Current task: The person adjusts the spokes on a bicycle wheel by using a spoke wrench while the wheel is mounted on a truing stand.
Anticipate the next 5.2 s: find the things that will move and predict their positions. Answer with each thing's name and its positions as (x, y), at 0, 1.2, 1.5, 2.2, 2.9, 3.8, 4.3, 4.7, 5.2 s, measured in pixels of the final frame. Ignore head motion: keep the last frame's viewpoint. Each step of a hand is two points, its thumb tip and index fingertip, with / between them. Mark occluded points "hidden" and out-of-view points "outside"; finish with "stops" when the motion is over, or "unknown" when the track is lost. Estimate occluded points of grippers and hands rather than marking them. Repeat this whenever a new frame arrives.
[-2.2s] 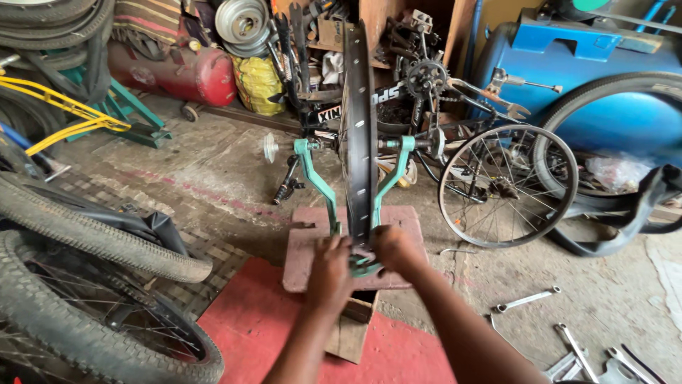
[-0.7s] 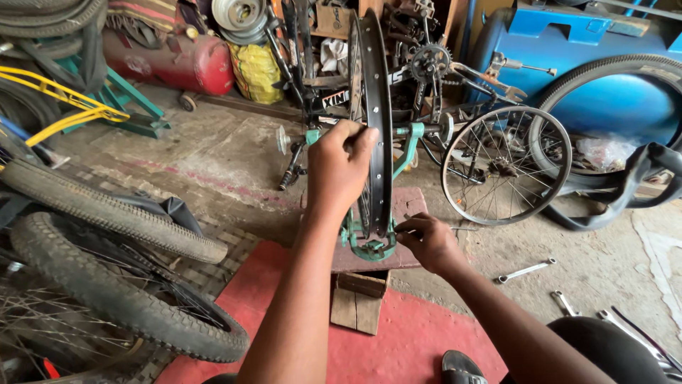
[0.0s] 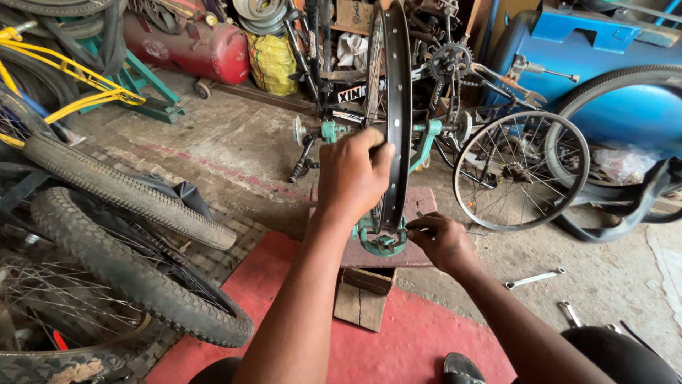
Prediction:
black-rimmed bicycle wheel: (390, 119) (390, 121) (391, 120) (389, 121) (390, 122) (377, 122) (362, 122) stops
small metal spoke wrench: hidden hidden hidden hidden hidden hidden (392, 202) (380, 216) (381, 212)
left hand: (390, 145)/(381, 148) (388, 254)/(370, 225) (388, 255)/(372, 227) (389, 256)/(372, 231) (393, 214)/(378, 215) (383, 231)/(374, 220) (376, 233)/(376, 227) (381, 237)/(377, 229) (383, 237)/(380, 231)
right hand: (412, 234)/(411, 226) (413, 229)/(414, 224) (410, 243)/(421, 255) (421, 231)/(421, 231) (419, 234)/(419, 234) (416, 232)/(416, 232) (401, 203)/(394, 191) (382, 210)/(376, 204) (373, 216)/(377, 210)

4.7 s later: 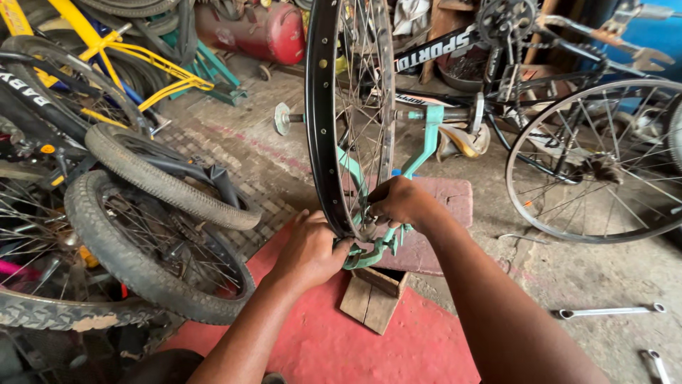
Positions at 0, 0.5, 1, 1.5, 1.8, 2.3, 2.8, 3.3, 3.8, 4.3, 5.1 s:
small metal spoke wrench: (371, 217) (371, 212) (377, 197) (363, 221) (367, 223) (363, 224) (362, 226) hidden hidden hidden (371, 212)
right hand: (371, 210)/(370, 202) (358, 216)/(369, 209) (381, 196)/(388, 195) (360, 206)/(358, 199) (354, 207)/(358, 206) (353, 212)/(348, 205) (356, 210)/(357, 204) (365, 212)/(362, 215) (356, 219)/(356, 205) (369, 212)/(361, 203) (374, 211)/(374, 197)

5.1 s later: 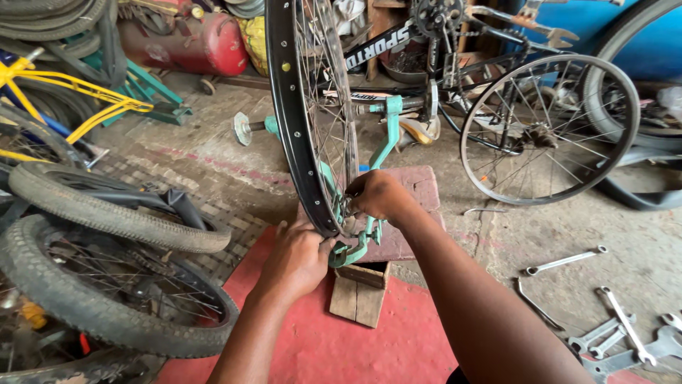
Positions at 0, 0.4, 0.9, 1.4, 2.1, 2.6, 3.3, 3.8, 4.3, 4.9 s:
small metal spoke wrench: (350, 209) (350, 211) hidden hidden hidden (359, 216) (357, 196) (340, 218) (347, 221) (341, 215)
left hand: (332, 241)/(333, 234) (333, 243)/(332, 238) (333, 242)/(330, 245) (332, 242)/(327, 247) (331, 243)/(331, 241) (337, 227)/(333, 225) (326, 236)/(326, 227) (332, 241)/(332, 234) stops
right hand: (352, 207)/(349, 194) (352, 207)/(351, 198) (347, 211)/(349, 209) (344, 209)/(350, 201) (345, 210)/(348, 205) (355, 202)/(356, 208) (363, 185)/(357, 182) (340, 208)/(338, 207) (342, 214)/(347, 213) (343, 218)/(333, 206)

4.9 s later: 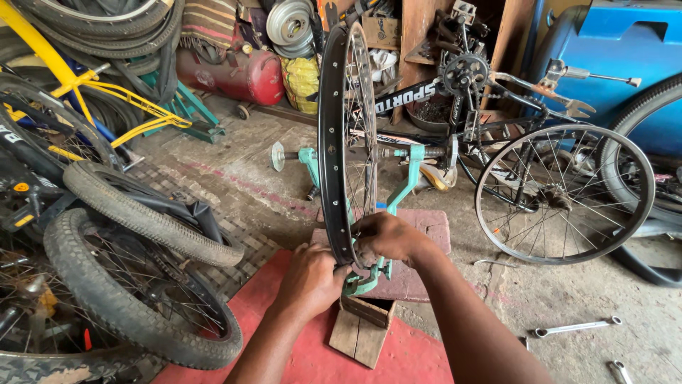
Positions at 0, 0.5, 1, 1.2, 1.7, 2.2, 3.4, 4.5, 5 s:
left hand: (347, 268)/(347, 264) (346, 266)/(341, 264) (348, 258)/(345, 255) (351, 259)/(345, 258) (349, 262)/(344, 260) (350, 264)/(356, 255) (348, 261)/(343, 262) (351, 274)/(345, 245) (335, 201)/(333, 199)
right hand: (360, 249)/(352, 236) (358, 229)/(355, 221) (372, 224)/(366, 216) (363, 227)/(359, 220) (361, 234)/(361, 232) (371, 235)/(361, 235) (361, 241)/(355, 238) (402, 246)/(403, 237) (399, 272)/(404, 261)

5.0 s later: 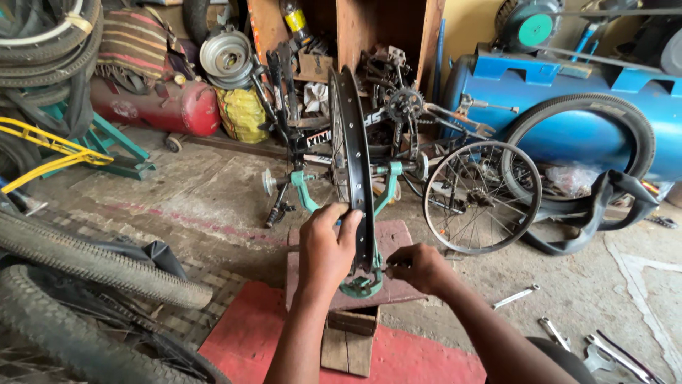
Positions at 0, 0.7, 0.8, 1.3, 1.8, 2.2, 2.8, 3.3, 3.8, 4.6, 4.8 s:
small metal spoke wrench: hidden hidden hidden hidden hidden hidden (364, 246) (353, 259) (348, 256) (351, 248) (363, 244)
left hand: (357, 211)/(351, 211) (354, 284)/(341, 260) (354, 280)/(342, 261) (361, 273)/(351, 272) (361, 266)/(351, 261) (359, 279)/(348, 266) (355, 269)/(350, 267) (359, 272)/(355, 265) (358, 270)/(353, 266) (356, 276)/(350, 270) (359, 265)/(353, 261)
right hand: (391, 272)/(391, 263) (389, 272)/(390, 266) (390, 272)/(391, 266) (390, 272)/(391, 265) (388, 271)/(389, 265) (390, 240)/(383, 231) (369, 243)/(358, 233) (356, 254)/(346, 249) (353, 260)/(344, 248) (353, 239)/(349, 236) (368, 235)/(363, 238)

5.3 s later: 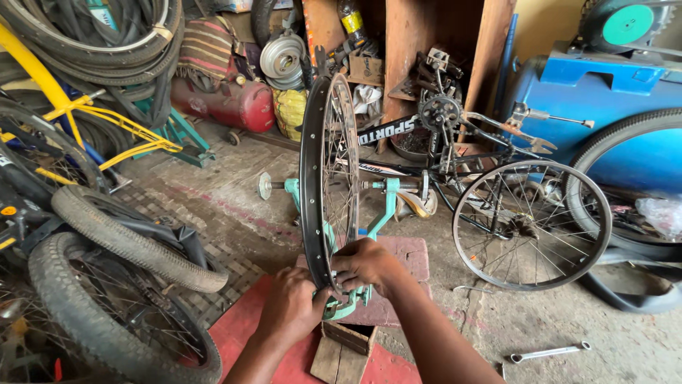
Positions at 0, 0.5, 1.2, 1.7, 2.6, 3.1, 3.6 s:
right hand: (331, 263)/(331, 263) (332, 258)/(329, 253) (336, 256)/(334, 253) (334, 262)/(333, 261) (341, 264)/(339, 260) (344, 269)/(336, 261) (352, 262)/(348, 258)

